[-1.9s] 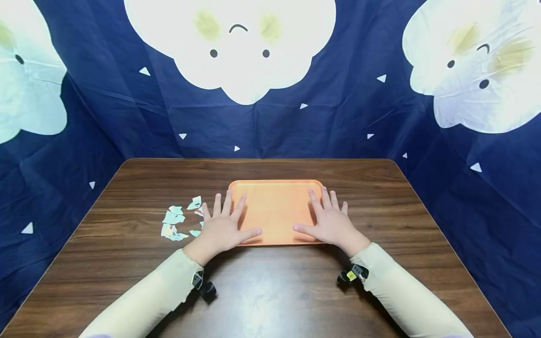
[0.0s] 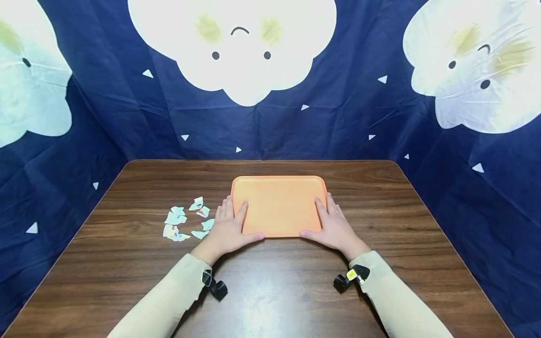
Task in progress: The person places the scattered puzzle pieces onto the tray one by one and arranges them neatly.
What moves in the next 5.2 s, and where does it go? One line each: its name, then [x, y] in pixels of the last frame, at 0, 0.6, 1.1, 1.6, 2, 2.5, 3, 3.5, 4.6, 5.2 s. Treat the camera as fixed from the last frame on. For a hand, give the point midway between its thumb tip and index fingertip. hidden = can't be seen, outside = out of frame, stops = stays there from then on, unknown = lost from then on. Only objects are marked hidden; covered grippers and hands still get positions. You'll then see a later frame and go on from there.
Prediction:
orange plastic tray: [279, 206] [279, 215] stops
pale blue puzzle piece with dark mark: [197, 204] [197, 204] [197, 204] [197, 204] [197, 204] [198, 203] [197, 203] [203, 199] [230, 197] [241, 197]
left hand: [246, 218] [245, 228] [205, 198] [188, 197] [188, 202] [186, 203] [186, 204] [192, 202] [221, 200] [231, 199]

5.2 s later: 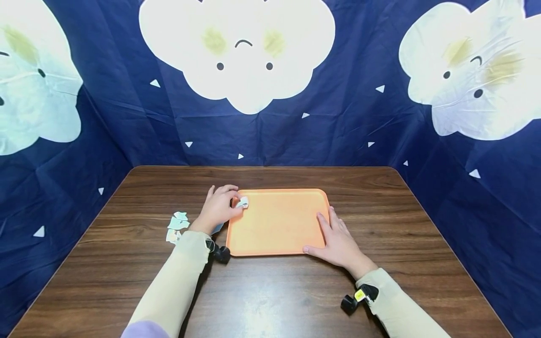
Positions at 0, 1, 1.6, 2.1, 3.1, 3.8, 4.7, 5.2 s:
pale blue puzzle piece with red stripe: [206, 217] [206, 217] [206, 217] [206, 217] [206, 216] [213, 211] [238, 204] [248, 201]
left hand: [234, 204] [234, 203] [212, 201] [194, 205] [197, 219] [203, 216] [229, 208] [240, 205]

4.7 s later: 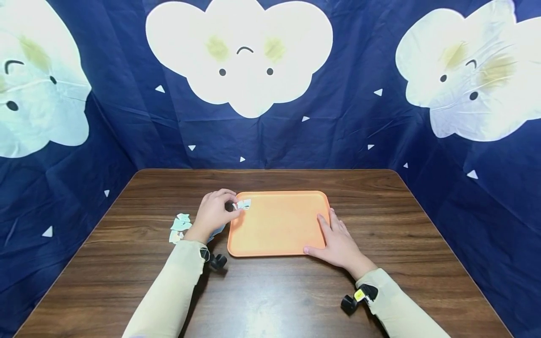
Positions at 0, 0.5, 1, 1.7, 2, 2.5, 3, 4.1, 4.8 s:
pale blue puzzle piece with red stripe: [239, 205] [250, 202] [257, 204] stops
left hand: [231, 209] [242, 206] [250, 207] [252, 207] [252, 206] [253, 205] [253, 204] [207, 200] [184, 212]

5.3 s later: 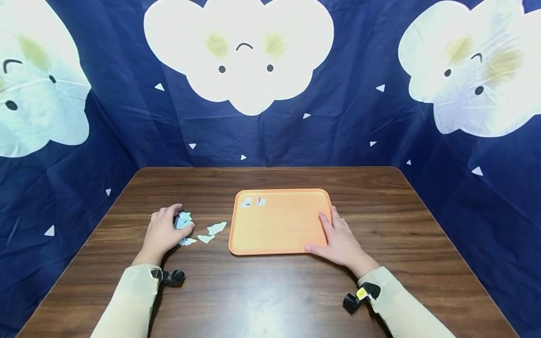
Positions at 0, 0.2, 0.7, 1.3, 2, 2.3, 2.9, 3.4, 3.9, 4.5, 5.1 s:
large pale blue puzzle piece: [183, 223] [183, 224] [184, 221] [192, 221] [206, 211] [217, 207] [235, 203] [252, 201] [266, 200] [277, 200] [281, 203]
left hand: [178, 215] [178, 216] [178, 214] [190, 217] [204, 211] [215, 207] [233, 203] [250, 200] [264, 199] [275, 201] [279, 204]

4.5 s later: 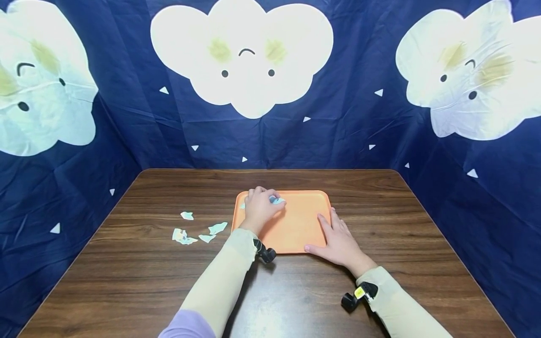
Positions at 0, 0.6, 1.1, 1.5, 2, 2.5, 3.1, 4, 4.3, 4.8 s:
left hand: [275, 202] [279, 205] [279, 206] [273, 205] [272, 205] [257, 195] [225, 199] [187, 206] [184, 209] [182, 212]

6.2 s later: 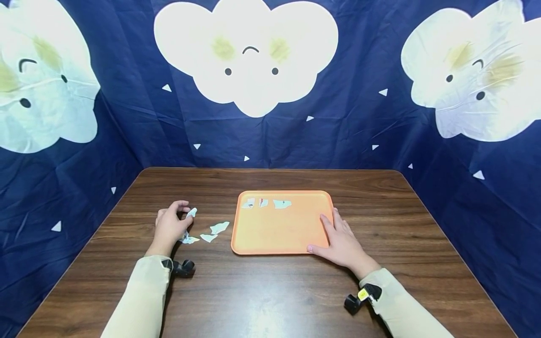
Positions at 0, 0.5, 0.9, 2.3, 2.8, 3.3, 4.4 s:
small pale blue puzzle piece: [192, 213] [193, 213] [195, 213] [236, 200] [253, 196] [266, 196] [293, 198]
left hand: [180, 211] [183, 211] [186, 209] [229, 196] [246, 193] [259, 192] [287, 195]

